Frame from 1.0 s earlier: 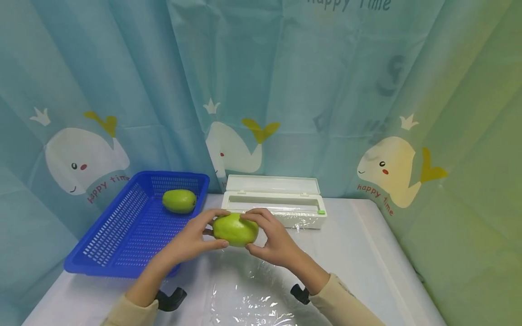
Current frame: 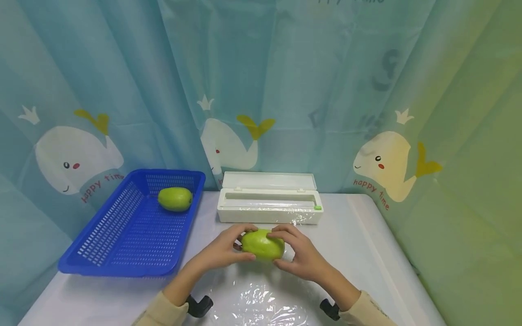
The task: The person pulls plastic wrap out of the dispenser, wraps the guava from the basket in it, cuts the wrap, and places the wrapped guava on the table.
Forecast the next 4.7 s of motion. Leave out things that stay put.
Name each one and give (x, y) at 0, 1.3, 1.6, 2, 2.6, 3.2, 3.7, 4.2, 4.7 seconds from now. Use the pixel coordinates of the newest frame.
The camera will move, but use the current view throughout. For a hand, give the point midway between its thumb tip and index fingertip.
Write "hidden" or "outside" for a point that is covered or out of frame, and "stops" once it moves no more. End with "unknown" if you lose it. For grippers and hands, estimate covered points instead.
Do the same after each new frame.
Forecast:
green guava: (263, 244) (269, 260) stops
clear plastic wrap sheet: (261, 281) (261, 281) (261, 281) (261, 281) (261, 281) (261, 281) (261, 281) (266, 278) (266, 265)
left hand: (257, 243) (264, 257) (262, 257) (262, 259) (261, 258) (237, 282) (223, 321) (218, 315) (218, 297)
right hand: (270, 250) (276, 263) (275, 263) (275, 264) (276, 262) (295, 278) (309, 324) (314, 324) (318, 300)

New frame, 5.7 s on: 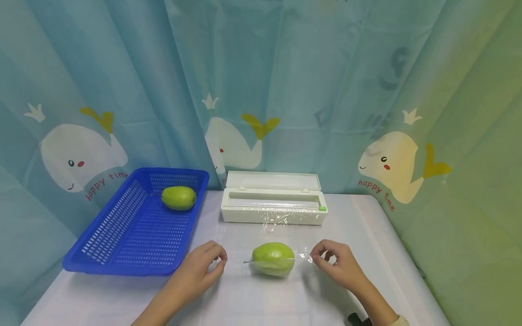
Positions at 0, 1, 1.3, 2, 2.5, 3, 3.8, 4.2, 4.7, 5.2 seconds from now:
left hand: (223, 263) (225, 256) (257, 248) (281, 249) (277, 249) (276, 249) (262, 279) (267, 265) (270, 249) (267, 243)
right hand: (314, 258) (310, 252) (309, 248) (305, 245) (309, 249) (285, 267) (275, 258) stops

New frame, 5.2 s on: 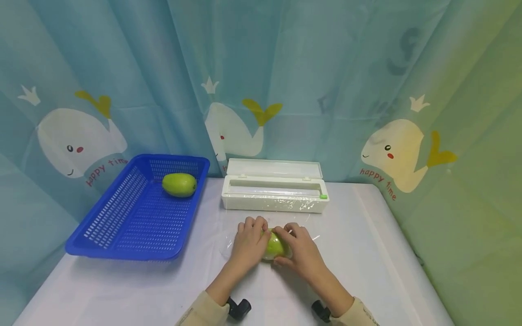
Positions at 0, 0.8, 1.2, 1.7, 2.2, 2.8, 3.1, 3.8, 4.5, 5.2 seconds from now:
green guava: (272, 244) (270, 242) (269, 240) (270, 243) (270, 243) (270, 243) (271, 243) (269, 237) (273, 231) (272, 232)
clear plastic wrap sheet: (272, 238) (270, 237) (268, 236) (268, 237) (268, 237) (269, 237) (270, 236) (267, 230) (275, 227) (274, 227)
left hand: (267, 231) (266, 225) (237, 225) (252, 235) (248, 230) (258, 240) (259, 232) (259, 227) (270, 234) (272, 233)
right hand: (273, 247) (268, 247) (270, 245) (271, 247) (273, 247) (271, 248) (271, 248) (273, 233) (295, 235) (285, 221)

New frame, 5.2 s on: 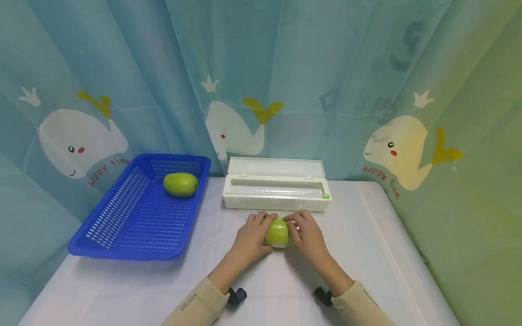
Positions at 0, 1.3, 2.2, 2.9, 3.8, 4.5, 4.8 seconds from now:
green guava: (274, 232) (273, 221) (274, 218) (274, 219) (274, 216) stops
clear plastic wrap sheet: (276, 226) (273, 217) (272, 215) stops
left hand: (274, 233) (268, 223) (243, 217) (256, 214) (272, 218) (270, 216) (261, 213)
right hand: (286, 220) (279, 224) (279, 220) (279, 221) (280, 218) stops

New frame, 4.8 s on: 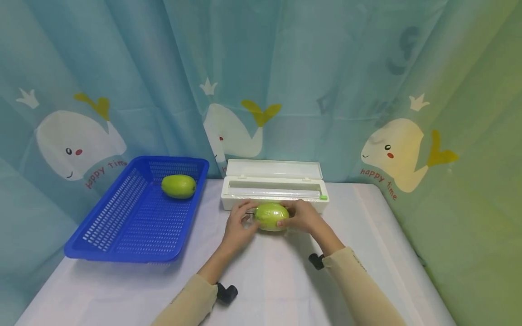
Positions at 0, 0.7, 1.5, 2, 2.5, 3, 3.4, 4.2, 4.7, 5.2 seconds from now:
green slide cutter: (324, 197) (324, 197) (324, 197) (324, 197) (324, 197) (324, 197) (324, 197) (320, 197) (321, 197) (313, 199)
left hand: (259, 214) (254, 209) (245, 207) (269, 210) (278, 212) (277, 212) (269, 212) (228, 195) stops

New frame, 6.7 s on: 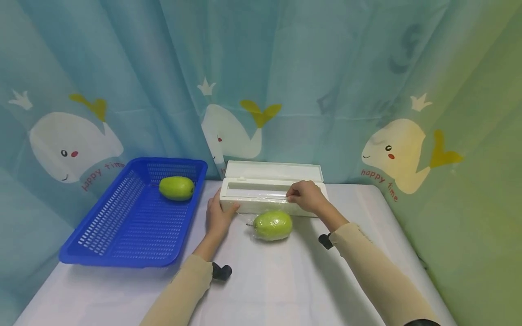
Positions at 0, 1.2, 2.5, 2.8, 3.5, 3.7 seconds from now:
green slide cutter: (288, 197) hidden hidden hidden hidden (224, 196)
left hand: (229, 196) (227, 199) (228, 203) (223, 202) (247, 202) (265, 210)
right hand: (288, 199) (224, 195) (221, 193) unknown

